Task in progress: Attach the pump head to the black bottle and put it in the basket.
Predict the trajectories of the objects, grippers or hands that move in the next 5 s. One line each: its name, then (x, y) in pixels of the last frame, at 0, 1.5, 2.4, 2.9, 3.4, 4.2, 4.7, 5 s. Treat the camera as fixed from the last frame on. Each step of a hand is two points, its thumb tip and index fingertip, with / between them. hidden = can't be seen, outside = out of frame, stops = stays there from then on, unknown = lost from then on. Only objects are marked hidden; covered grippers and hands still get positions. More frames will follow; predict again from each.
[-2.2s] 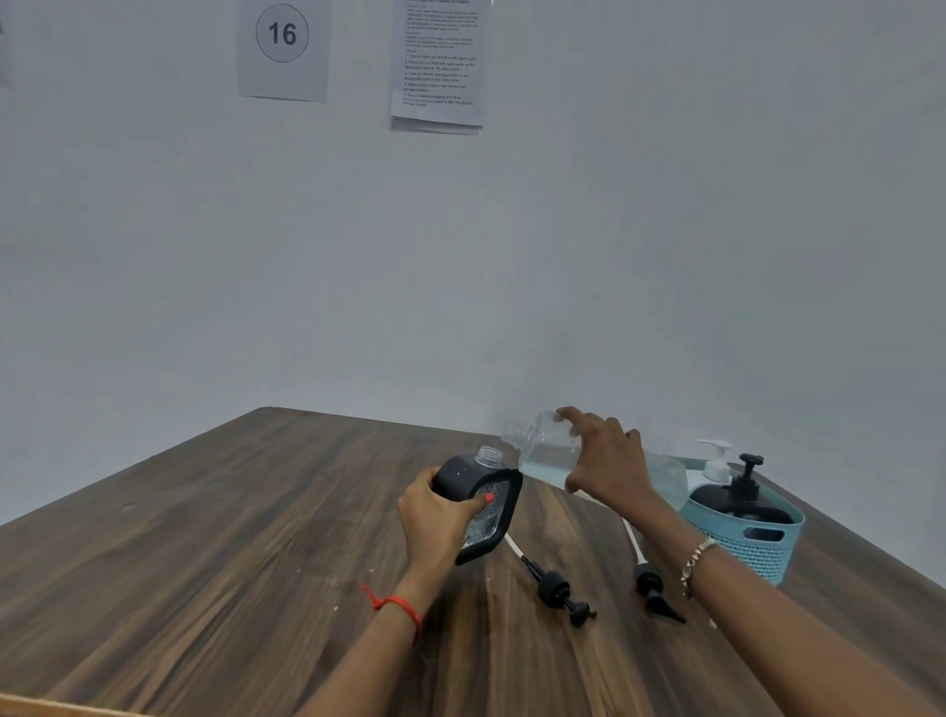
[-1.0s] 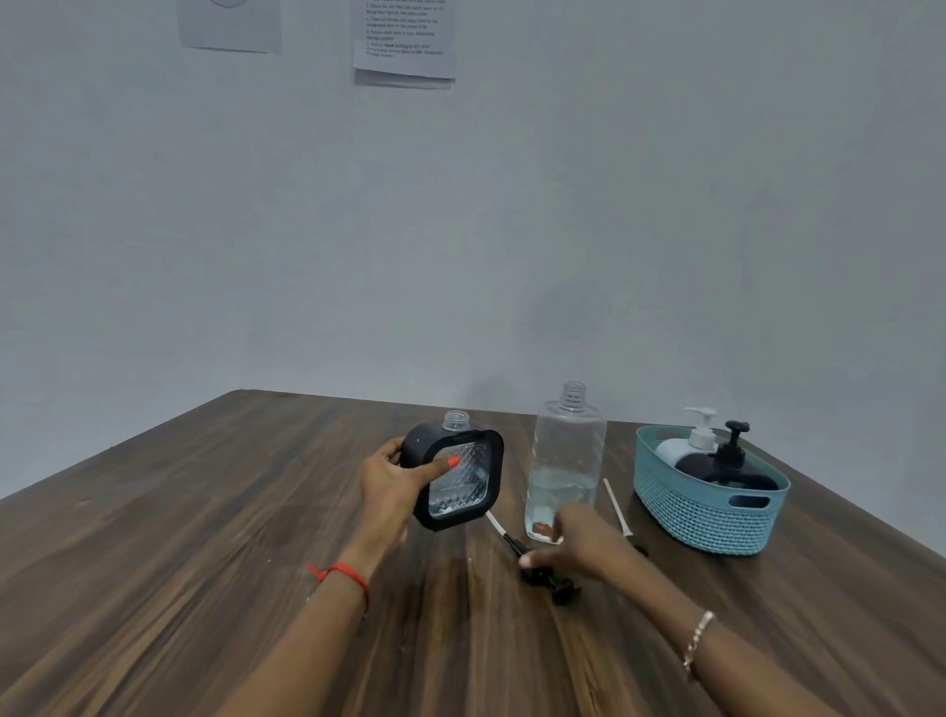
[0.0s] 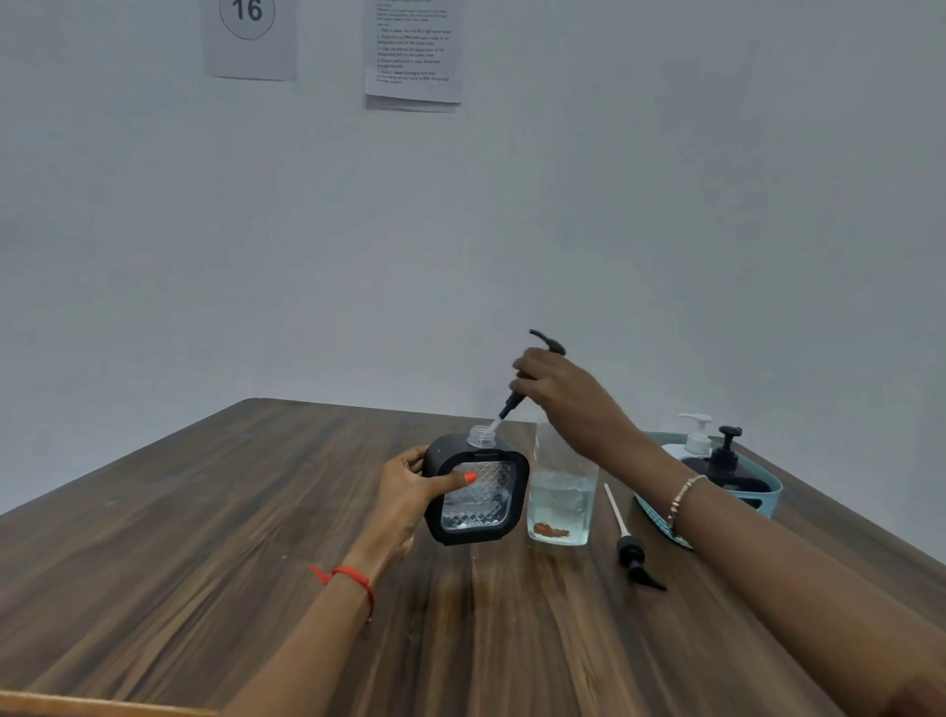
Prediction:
black square bottle with clear window: (477, 489) (500, 506) (503, 501) (505, 507) (505, 505) (497, 511) (512, 519) (536, 513)
black pump head with short tube: (528, 377) (512, 436) (509, 436) (515, 439) (515, 437) (507, 441) (518, 441) (551, 438)
left hand: (474, 481)/(455, 452) (499, 497)/(481, 462) (498, 491)/(483, 461) (502, 494)/(488, 463) (499, 494)/(489, 462) (494, 499)/(479, 465) (512, 501)/(497, 474) (540, 495)/(521, 467)
right hand: (538, 391)/(526, 401) (491, 450)/(497, 438) (515, 439)/(522, 429) (499, 449)/(500, 434) (503, 454)/(497, 432) (493, 456)/(493, 443) (500, 448)/(505, 433) (536, 451)/(552, 415)

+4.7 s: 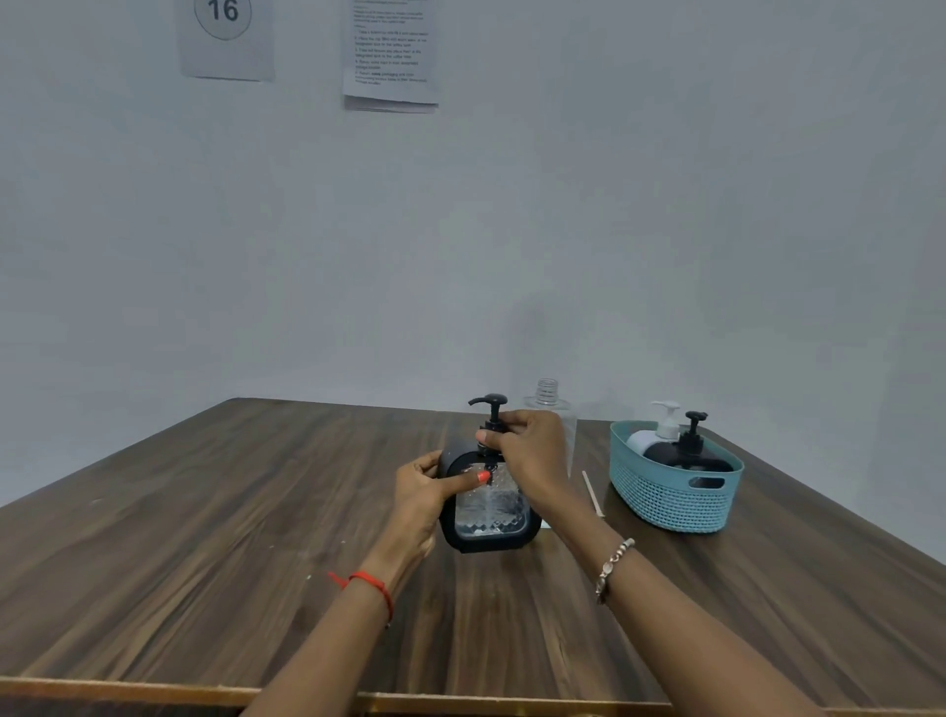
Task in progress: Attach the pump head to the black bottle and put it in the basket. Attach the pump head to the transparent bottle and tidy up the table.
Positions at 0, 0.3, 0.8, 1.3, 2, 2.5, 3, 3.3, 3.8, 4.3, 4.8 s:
black square bottle with clear window: (489, 501) (512, 495) (637, 414) (661, 358) (657, 407) (650, 423) (642, 429) (644, 429) (636, 423) stops
black pump head with short tube: (494, 427) (524, 424) (648, 352) (672, 312) (664, 376) (657, 399) (648, 414) stops
black pump head with long tube: (600, 517) (600, 517) (600, 517) (600, 517) (600, 517) (600, 517) (600, 517) (600, 517) (600, 517) (592, 521) (665, 261)
left hand: (489, 483)/(474, 460) (515, 477)/(497, 452) (636, 396)/(617, 370) (644, 352)/(635, 327) (641, 407)/(630, 377) (643, 427)/(641, 426) (634, 428)/(636, 439) (638, 432)/(634, 443) (631, 384)/(628, 372) (530, 422)/(539, 414) (540, 420)/(510, 393)
right hand: (477, 434)/(482, 421) (510, 435)/(526, 403) (661, 405)/(656, 369) (679, 351)/(685, 321) (678, 415)/(670, 386) (686, 430)/(663, 422) (686, 427)/(672, 433) (696, 436)/(685, 439) (676, 397)/(654, 381) (605, 526)/(587, 526) (670, 246)/(656, 272)

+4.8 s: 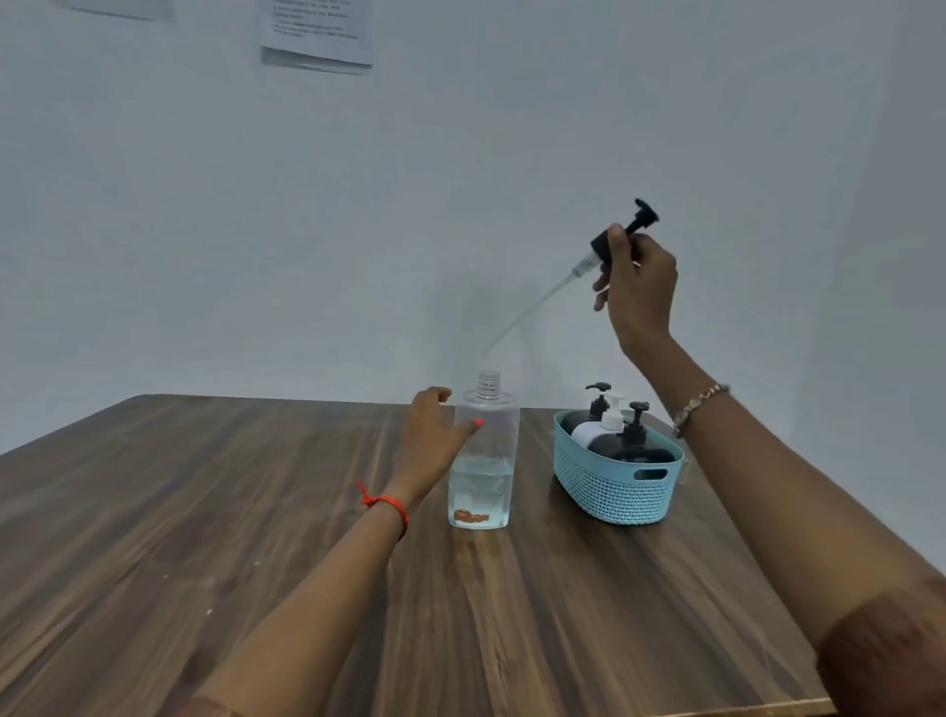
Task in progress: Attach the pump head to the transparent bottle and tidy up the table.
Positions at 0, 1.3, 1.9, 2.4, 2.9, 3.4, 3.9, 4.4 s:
black pump head with long tube: (610, 244) (489, 368) (488, 373) (491, 372) (484, 369) (491, 373) stops
left hand: (481, 417)/(448, 387) (502, 424)/(479, 398) stops
right hand: (616, 227)/(601, 256) (476, 360)/(502, 382) (490, 369)/(495, 353) (464, 380)/(489, 372) (467, 378)/(476, 363) (476, 383)/(475, 372) (468, 375)/(476, 373) (482, 340)/(494, 342)

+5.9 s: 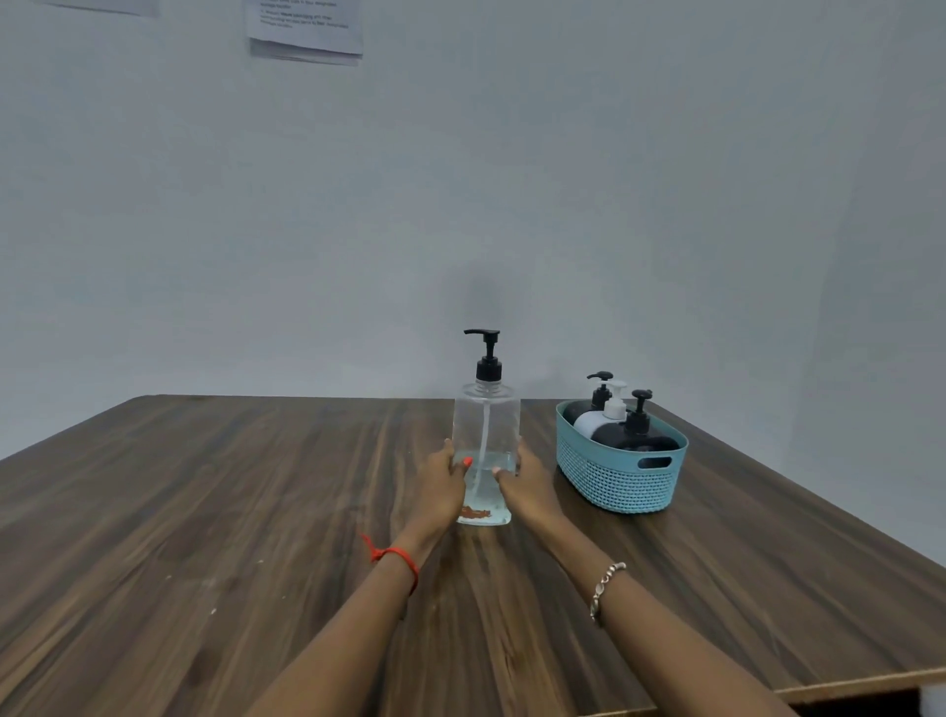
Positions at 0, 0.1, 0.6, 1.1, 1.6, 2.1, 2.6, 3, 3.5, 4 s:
black square bottle with clear window: (581, 409) (581, 409) (581, 409) (581, 409) (581, 409) (581, 409) (588, 409) (543, 402) (401, 401) (397, 409)
tall transparent bottle: (485, 451) (484, 450) (499, 401) (506, 370) stops
black pump head with short tube: (600, 395) (600, 395) (600, 395) (600, 395) (600, 395) (600, 395) (600, 399) (551, 395) (409, 389) (407, 399)
black pump head with long tube: (488, 368) (489, 366) (502, 341) (505, 323) stops
teal woven plastic basket: (621, 467) (621, 467) (621, 467) (621, 467) (621, 467) (621, 467) (619, 470) (565, 463) (413, 460) (409, 473)
left hand: (464, 456)/(475, 451) (461, 451)/(475, 445) (484, 397)/(494, 401) (497, 370)/(501, 367) (504, 371)/(505, 367) (535, 397)/(527, 408) (587, 422)/(568, 426) (525, 420)/(529, 423) (361, 415)/(377, 412) (350, 428)/(366, 422)
right hand: (493, 467)/(497, 440) (495, 461)/(494, 439) (499, 402)/(501, 400) (514, 366)/(517, 362) (504, 385)/(513, 387) (580, 307)/(570, 312) (662, 429)/(650, 438) (610, 431)/(600, 436) (463, 431)/(453, 438) (453, 436)/(449, 446)

